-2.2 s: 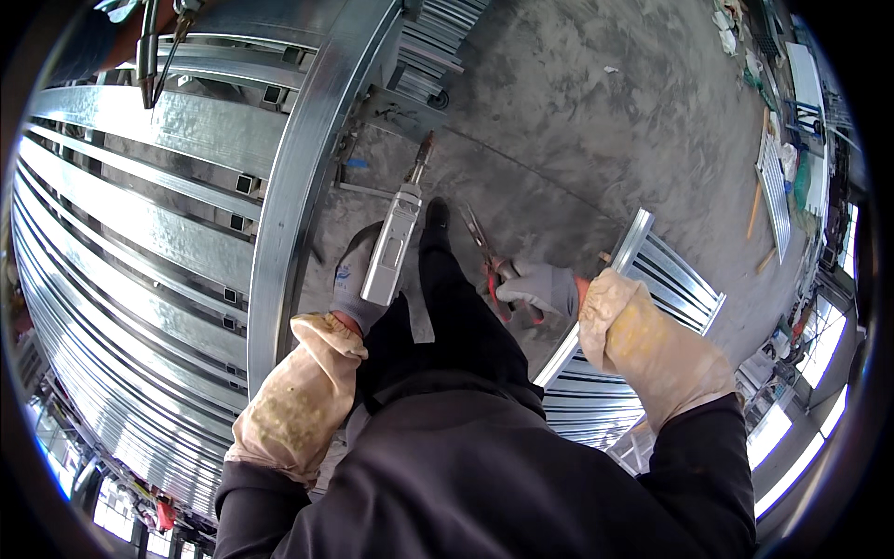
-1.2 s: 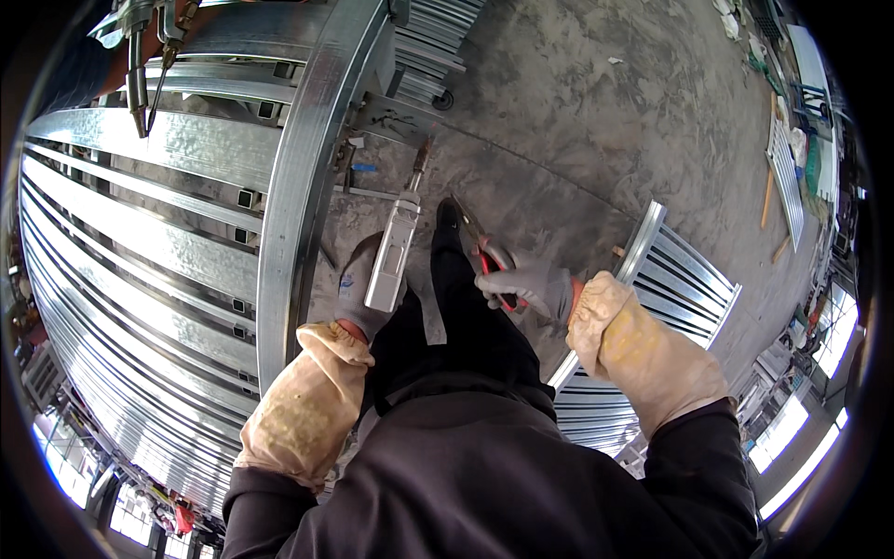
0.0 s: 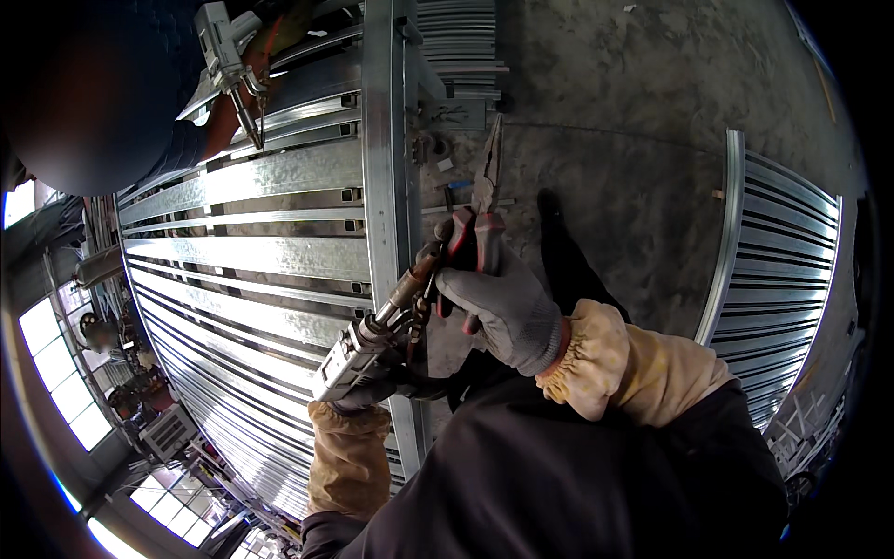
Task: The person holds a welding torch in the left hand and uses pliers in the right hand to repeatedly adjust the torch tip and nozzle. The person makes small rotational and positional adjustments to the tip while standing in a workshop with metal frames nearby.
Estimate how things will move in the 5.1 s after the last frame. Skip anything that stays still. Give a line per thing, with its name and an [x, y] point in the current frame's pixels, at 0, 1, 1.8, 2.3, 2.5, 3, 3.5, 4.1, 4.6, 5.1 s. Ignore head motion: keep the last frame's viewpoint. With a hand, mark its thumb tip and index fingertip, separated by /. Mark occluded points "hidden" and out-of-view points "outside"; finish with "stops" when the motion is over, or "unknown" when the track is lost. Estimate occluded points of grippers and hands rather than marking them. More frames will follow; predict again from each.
silver welding torch: [374, 330] [418, 334] [525, 286] [539, 271] [537, 276] [535, 280] [537, 281] [532, 296] [531, 301] [479, 224]
red-handled needle-nose pliers: [482, 212] [537, 232] [576, 232] [571, 222] [574, 231] [572, 237] [588, 230] [579, 251] [584, 255] [572, 221]
left hand: [374, 353]/[388, 337] [443, 377]/[430, 338] [511, 311]/[501, 282] [515, 294]/[511, 267] [516, 299]/[512, 274] [515, 303]/[511, 278] [515, 304]/[513, 279] [515, 318]/[508, 292] [518, 323]/[508, 296] [489, 260]/[475, 239]
right hand: [443, 280]/[433, 234] [513, 283]/[504, 256] [609, 267]/[605, 253] [578, 256]/[596, 247] [583, 266]/[596, 252] [587, 271]/[596, 257] [609, 259]/[606, 250] [600, 281]/[599, 267] [605, 285]/[595, 272] [590, 252]/[572, 239]

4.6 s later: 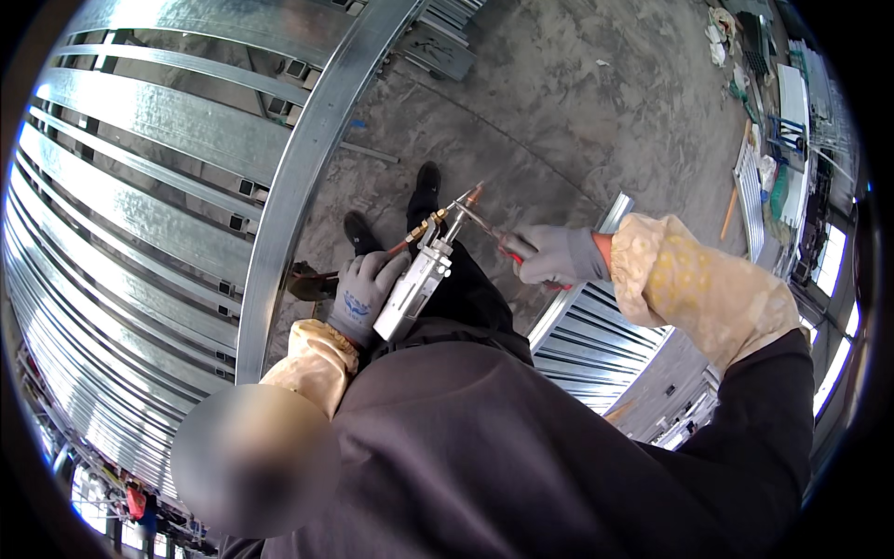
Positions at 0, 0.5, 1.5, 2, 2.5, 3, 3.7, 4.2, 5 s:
silver welding torch: [427, 267] [404, 169] [412, 149] [413, 152] [415, 149] [414, 156] [414, 156] [418, 154] [352, 319]
red-handled needle-nose pliers: [510, 243] [506, 207] [478, 238] [475, 204] [471, 159] [465, 157] [465, 153] [499, 113] [487, 303]
left hand: [405, 286]/[405, 255] [399, 209]/[392, 182] [415, 192]/[407, 175] [411, 196]/[412, 169] [419, 193]/[413, 171] [415, 194]/[408, 183] [418, 191]/[412, 181] [414, 195]/[410, 182] [338, 347]/[337, 307]
right hand: [524, 278]/[511, 262] [516, 242]/[496, 223] [483, 268]/[466, 245] [475, 229]/[464, 218] [459, 184]/[457, 177] [448, 175]/[447, 169] [457, 159]/[448, 155] [491, 149]/[495, 126] [509, 354]/[480, 319]

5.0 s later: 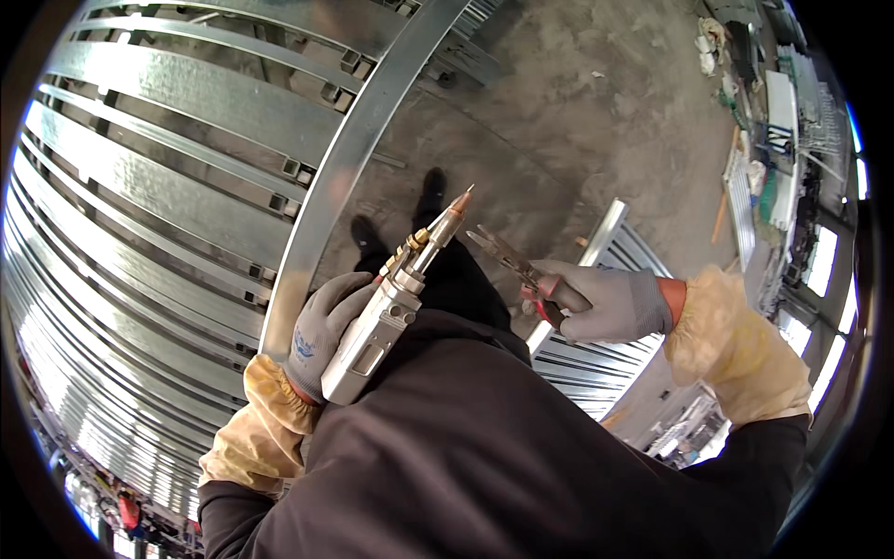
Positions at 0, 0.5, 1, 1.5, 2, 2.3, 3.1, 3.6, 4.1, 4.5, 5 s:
silver welding torch: [395, 298] [441, 319] [470, 302] [478, 298] [476, 302] [477, 302] [475, 312] [472, 315] [468, 315] [459, 289] [419, 140]
red-handled needle-nose pliers: [531, 277] [561, 297] [554, 263] [556, 266] [558, 273] [555, 270] [552, 288] [547, 291] [542, 295] [534, 287] [515, 275]
left hand: [379, 329]/[381, 285] [403, 333]/[411, 304] [432, 310]/[436, 286] [437, 305]/[443, 281] [435, 311]/[443, 285] [443, 312]/[445, 287] [439, 322]/[441, 297] [436, 325]/[442, 299] [432, 328]/[440, 301] [429, 303]/[433, 275] [424, 186]/[417, 165]
right hand: [555, 324]/[523, 294] [592, 344]/[582, 329] [577, 294]/[581, 284] [569, 298]/[569, 289] [577, 311]/[563, 296] [576, 307]/[562, 294] [566, 325]/[551, 306] [563, 330]/[545, 307] [560, 330]/[540, 307] [552, 319]/[525, 292] [513, 293]/[497, 274]

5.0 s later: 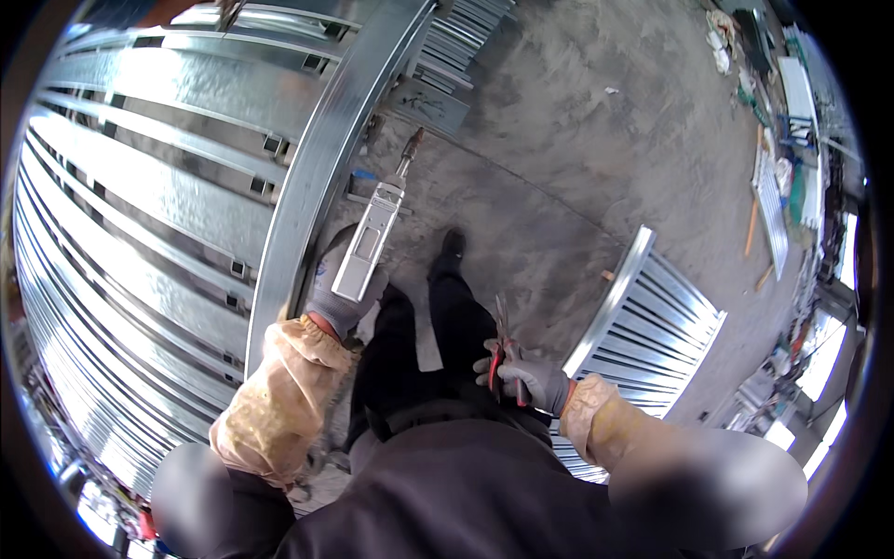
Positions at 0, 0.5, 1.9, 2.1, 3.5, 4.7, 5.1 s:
silver welding torch: [377, 218] [391, 213] [304, 332] [264, 375] [187, 494] [198, 446] [211, 429]
red-handled needle-nose pliers: [504, 348] [481, 353] [496, 232] [483, 275] [305, 454] [344, 400] [331, 392]
left hand: [387, 269]/[378, 246] [394, 258]/[389, 233] [305, 399]/[311, 340] [268, 430]/[272, 372] [211, 523]/[196, 509] [238, 490]/[211, 456] [246, 471]/[225, 445]
right hand: [499, 370]/[487, 345] [473, 376]/[469, 356] [460, 296]/[450, 224] [431, 360]/[417, 266] [308, 450]/[249, 441] [356, 433]/[319, 394] [303, 428]/[302, 415]

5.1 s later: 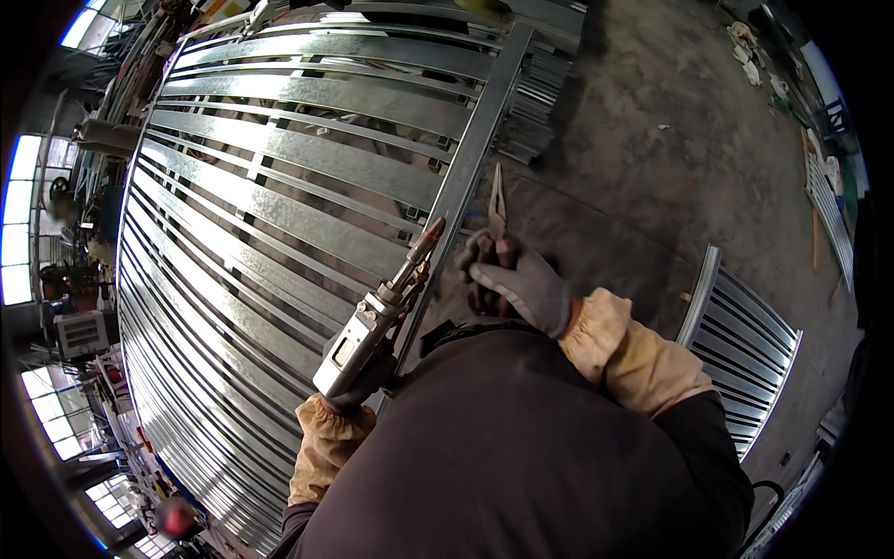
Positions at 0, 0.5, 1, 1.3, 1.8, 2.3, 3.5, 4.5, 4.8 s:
silver welding torch: [376, 309] [422, 315] [474, 303] [495, 303] [521, 300] [459, 313] [434, 324] [475, 288] [494, 249]
red-handled needle-nose pliers: [497, 238] [483, 230] [521, 231] [551, 223] [556, 234] [575, 265] [543, 291] [561, 261] [560, 226]
left hand: [388, 359]/[385, 322] [426, 351]/[422, 331] [462, 345]/[460, 311] [484, 350]/[479, 299] [503, 345]/[498, 293] [451, 361]/[457, 323] [427, 371]/[434, 334] [472, 336]/[478, 298] [493, 292]/[495, 254]
right hand: [472, 272]/[473, 262] [461, 230]/[451, 244] [505, 226]/[493, 232] [533, 218]/[518, 225] [547, 217]/[534, 237] [548, 308]/[544, 277] [548, 318]/[532, 290] [565, 287]/[550, 266] [566, 248]/[550, 232]

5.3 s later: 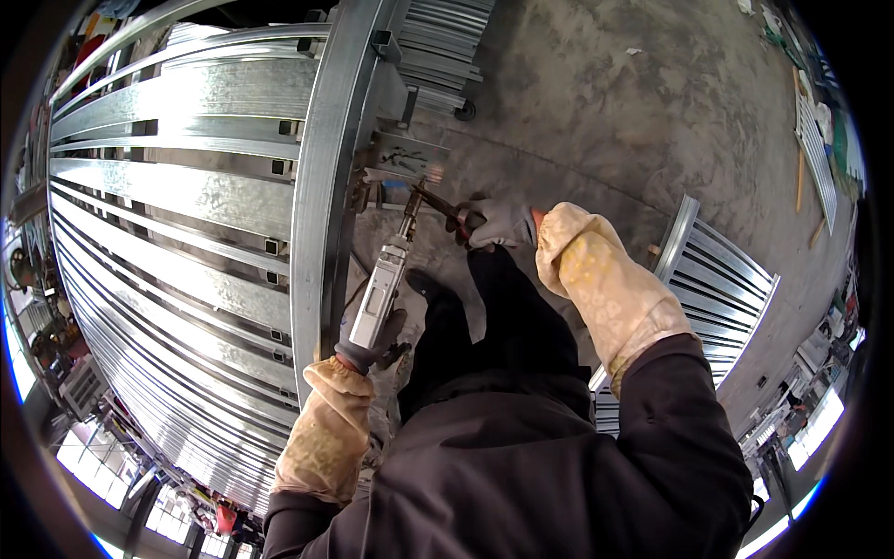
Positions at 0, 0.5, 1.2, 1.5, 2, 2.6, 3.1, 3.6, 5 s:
silver welding torch: [387, 273] [385, 267] [384, 267] [370, 293] [353, 389] [371, 425] [357, 402] [347, 421] [355, 464]
red-handled needle-nose pliers: [460, 217] [460, 213] [464, 218] [486, 244] [438, 289] [422, 354] [452, 331] [434, 373] [438, 442]
left hand: [402, 315]/[393, 282] [396, 310]/[388, 277] [391, 306]/[388, 277] [386, 331]/[381, 302] [374, 384]/[360, 363] [381, 403]/[366, 388] [367, 395]/[361, 385] [366, 426]/[349, 403] [337, 483]/[350, 466]
right hand: [470, 244]/[451, 230] [469, 239]/[456, 227] [470, 242]/[457, 228] [497, 277]/[484, 261] [381, 333]/[400, 306] [378, 397]/[382, 354] [421, 360]/[418, 339] [445, 389]/[425, 356] [442, 464]/[428, 442]

